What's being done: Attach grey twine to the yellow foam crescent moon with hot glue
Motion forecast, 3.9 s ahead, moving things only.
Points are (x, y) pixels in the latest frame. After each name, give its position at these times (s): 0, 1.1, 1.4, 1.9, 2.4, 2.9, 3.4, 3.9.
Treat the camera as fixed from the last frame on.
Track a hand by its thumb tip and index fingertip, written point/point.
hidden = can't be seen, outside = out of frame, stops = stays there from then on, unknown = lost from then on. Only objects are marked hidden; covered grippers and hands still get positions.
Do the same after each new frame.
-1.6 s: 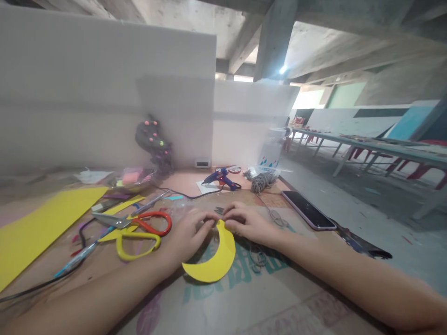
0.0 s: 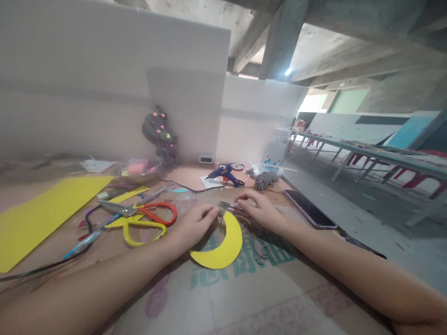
yellow foam crescent moon: (229, 249) (229, 254) (228, 246) (224, 241) stops
blue hot glue gun: (224, 172) (231, 169) (248, 178) (259, 195) (255, 210) stops
grey twine strand: (222, 214) (223, 217) (220, 210) (217, 208) stops
left hand: (219, 209)/(218, 221) (220, 211)/(218, 223) (218, 206)/(216, 218) (216, 204)/(214, 213) stops
right hand: (238, 201)/(236, 202) (228, 178)/(228, 178) (241, 187)/(237, 184) (251, 205)/(252, 214) (247, 217)/(246, 219) (247, 219)/(250, 223) (246, 218)/(245, 218) (246, 218)/(245, 219)

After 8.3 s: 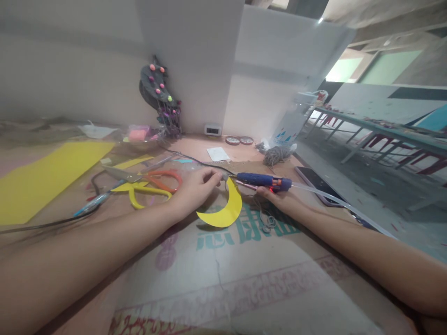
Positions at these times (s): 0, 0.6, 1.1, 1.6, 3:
blue hot glue gun: (263, 181) (264, 182) (263, 183) hidden (237, 147)

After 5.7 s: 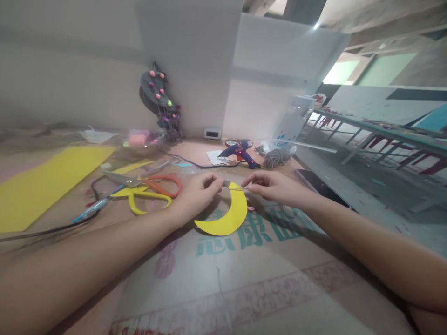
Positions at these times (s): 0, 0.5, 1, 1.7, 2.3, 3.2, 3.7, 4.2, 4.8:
yellow foam crescent moon: (235, 217) (244, 230) (245, 240) (247, 242) (247, 243) (234, 226) (235, 239) (237, 237) (236, 220)
grey twine strand: (229, 185) (236, 193) (236, 201) (236, 202) (236, 202) (232, 192) (236, 200) (237, 199) (229, 186)
left hand: (223, 180)/(220, 191) (229, 189)/(226, 200) (231, 198)/(228, 210) (233, 198)/(228, 209) (234, 198)/(230, 208) (232, 186)/(227, 198) (237, 196)/(231, 209) (236, 195)/(231, 208) (227, 180)/(223, 193)
right hand: (246, 188)/(242, 187) (247, 186)/(247, 188) (245, 187)/(243, 189) (245, 188)/(243, 189) (246, 186)/(241, 185) (239, 199)/(241, 206) (241, 193)/(243, 198) (242, 190)/(241, 195) (246, 187)/(249, 199)

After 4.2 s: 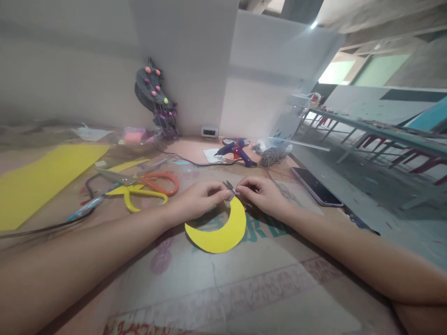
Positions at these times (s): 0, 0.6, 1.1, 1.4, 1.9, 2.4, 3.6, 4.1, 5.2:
yellow foam crescent moon: (233, 234) (232, 217) (232, 219) (231, 220) (230, 219) (230, 218) (227, 213) (227, 222) (225, 228)
small pink thread snips: (231, 189) (231, 189) (231, 189) (231, 189) (231, 189) (231, 189) (260, 196) (246, 183) (235, 191)
grey twine strand: (233, 196) (225, 183) (227, 185) (226, 185) (226, 186) (222, 183) (219, 177) (224, 185) (224, 191)
left hand: (231, 192)/(226, 205) (223, 178)/(219, 190) (226, 183)/(224, 188) (226, 183)/(225, 189) (226, 184)/(226, 189) (213, 170)/(214, 180) (215, 175)/(213, 186) (221, 181)/(217, 192) (223, 186)/(219, 198)
right hand: (237, 188)/(237, 193) (241, 185)/(244, 197) (236, 189)/(239, 197) (235, 190)/(240, 199) (235, 192)/(243, 202) (235, 192)/(241, 201) (275, 199)/(258, 197) (245, 187)/(238, 178) (236, 196)/(233, 190)

